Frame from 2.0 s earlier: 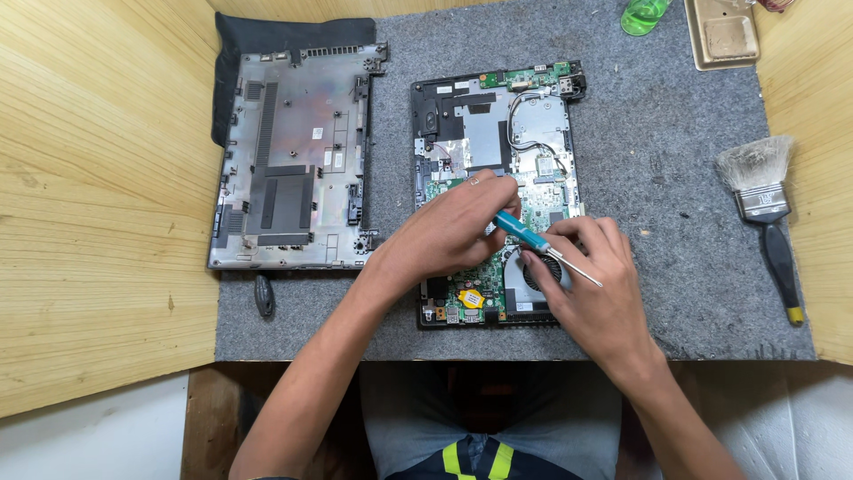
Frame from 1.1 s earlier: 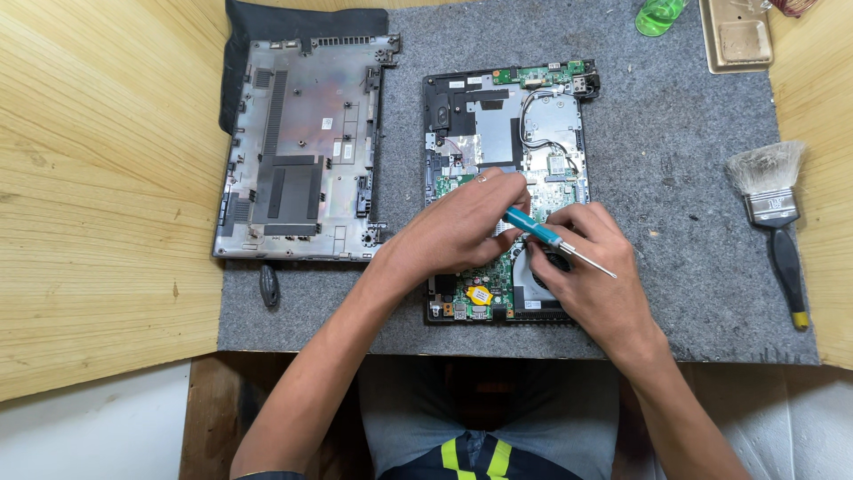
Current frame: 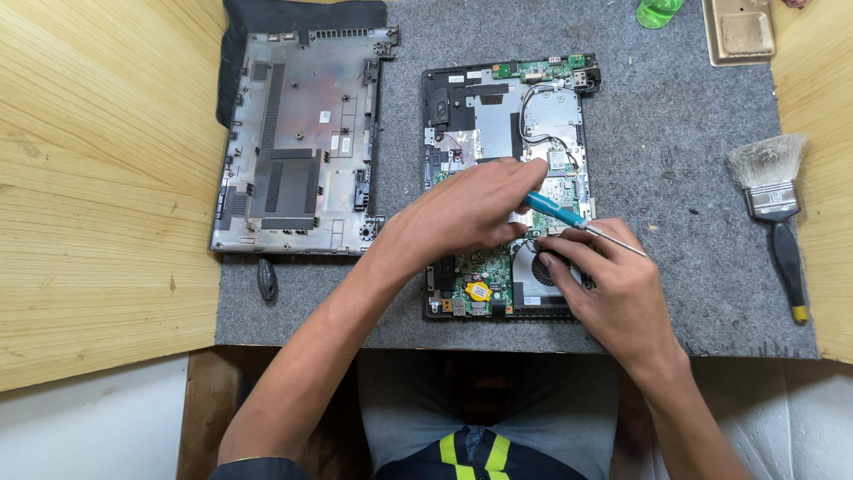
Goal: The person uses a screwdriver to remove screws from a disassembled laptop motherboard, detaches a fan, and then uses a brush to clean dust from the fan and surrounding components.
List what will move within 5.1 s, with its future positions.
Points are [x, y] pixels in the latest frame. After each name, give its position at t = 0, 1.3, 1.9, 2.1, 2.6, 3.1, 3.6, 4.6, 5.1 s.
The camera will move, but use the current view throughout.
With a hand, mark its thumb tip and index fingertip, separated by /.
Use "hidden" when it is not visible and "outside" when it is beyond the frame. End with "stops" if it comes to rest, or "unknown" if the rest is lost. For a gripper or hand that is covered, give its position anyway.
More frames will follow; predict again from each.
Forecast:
teal-handled screwdriver: [574, 220] [570, 242] [519, 217] [519, 219] [521, 218] [517, 234] [532, 337] [537, 327] [544, 349]
left hand: [518, 229]/[540, 192] [518, 226]/[542, 197] [497, 224]/[511, 204] [496, 223]/[510, 206] [487, 218]/[496, 206] [490, 227]/[504, 213] [509, 325]/[488, 300] [528, 311]/[500, 290] [544, 310]/[502, 300]
right hand: [547, 250]/[541, 244] [554, 251]/[547, 244] [599, 264]/[598, 251] [596, 266]/[593, 255] [599, 261]/[595, 256] [593, 269]/[594, 259] [586, 308]/[597, 279] [581, 307]/[603, 270] [570, 316]/[591, 265]

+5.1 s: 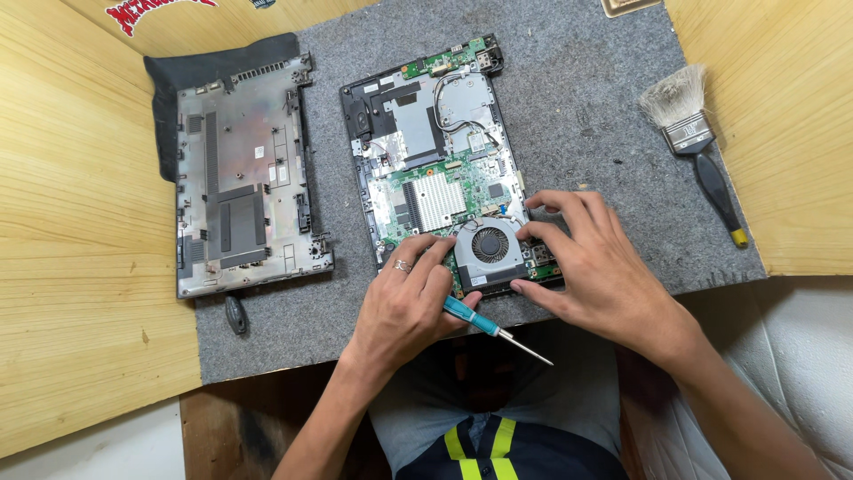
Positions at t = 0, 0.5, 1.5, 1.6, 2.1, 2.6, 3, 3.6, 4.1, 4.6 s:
teal-handled screwdriver: [486, 325] [478, 323] [449, 310] [445, 311] [430, 306] [370, 237] [335, 192] [290, 215] [285, 294] [327, 291]
laptop cooling fan: [489, 252] [489, 252] [487, 252] [486, 252] [489, 252] [481, 235] [467, 193] [466, 172] [467, 172] [472, 168]
left hand: [480, 289]/[439, 288] [486, 299]/[439, 288] [474, 298]/[437, 276] [476, 298]/[440, 263] [476, 298]/[428, 286] [458, 264]/[409, 241] [423, 213]/[394, 206] [374, 228]/[354, 232] [312, 299]/[316, 316] [366, 290]/[347, 312]
right hand: [516, 289]/[524, 236] [513, 293]/[522, 234] [515, 282]/[520, 241] [512, 284]/[521, 244] [515, 285]/[522, 245] [507, 245]/[512, 225] [495, 184]/[498, 180] [500, 163]/[496, 160] stops

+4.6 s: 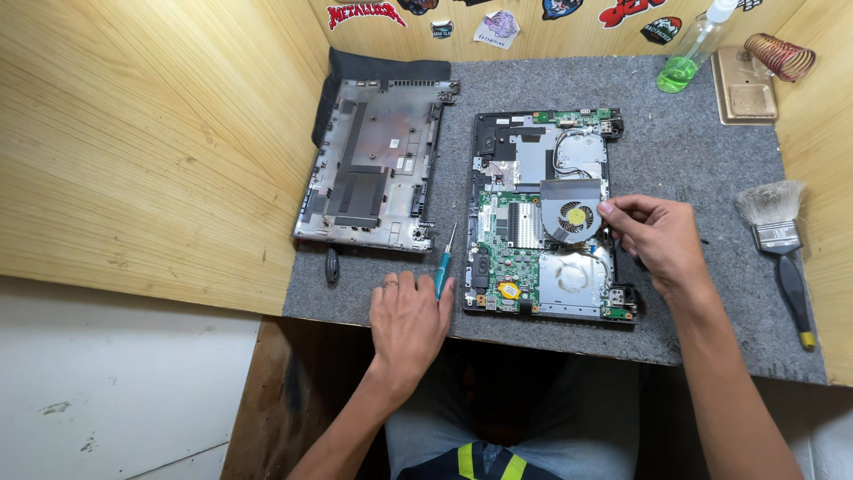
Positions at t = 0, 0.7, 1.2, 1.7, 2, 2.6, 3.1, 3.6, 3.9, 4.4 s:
black-handled paintbrush: [780, 251] [780, 251] [780, 251] [770, 252] [785, 242] [664, 229] [671, 193] [592, 198] [618, 196] [606, 213]
left hand: [453, 282]/[426, 296] [508, 216]/[505, 224] [550, 193]/[552, 203] [548, 195]/[552, 204] [550, 195]/[554, 202] [544, 191]/[532, 204] [540, 193]/[539, 211] stops
right hand: [601, 207]/[600, 207] [607, 210]/[604, 207] [634, 223]/[634, 214] [762, 303]/[799, 276] [786, 290]/[814, 282] [710, 246]/[729, 237] [723, 193]/[725, 187] [615, 218]/[613, 221] [624, 205]/[660, 203] [610, 216]/[639, 226]

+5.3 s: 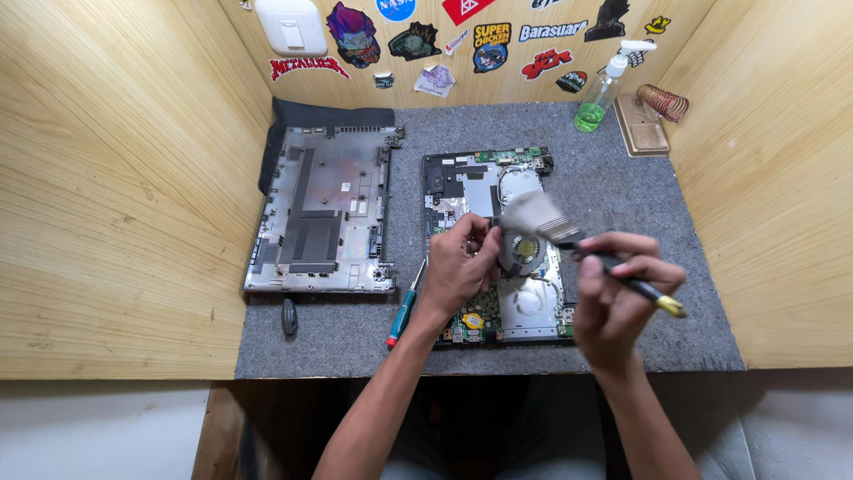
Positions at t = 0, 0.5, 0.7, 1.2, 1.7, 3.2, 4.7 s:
black-handled paintbrush: [584, 248] [579, 235] [602, 245] [619, 259] [616, 287] [595, 272] [615, 268]
right hand: [589, 255]/[623, 266] [586, 245]/[612, 250] [631, 255]/[669, 259] [643, 273]/[680, 282] [639, 300]/[674, 311] [608, 272]/[624, 288] [625, 286]/[644, 297]

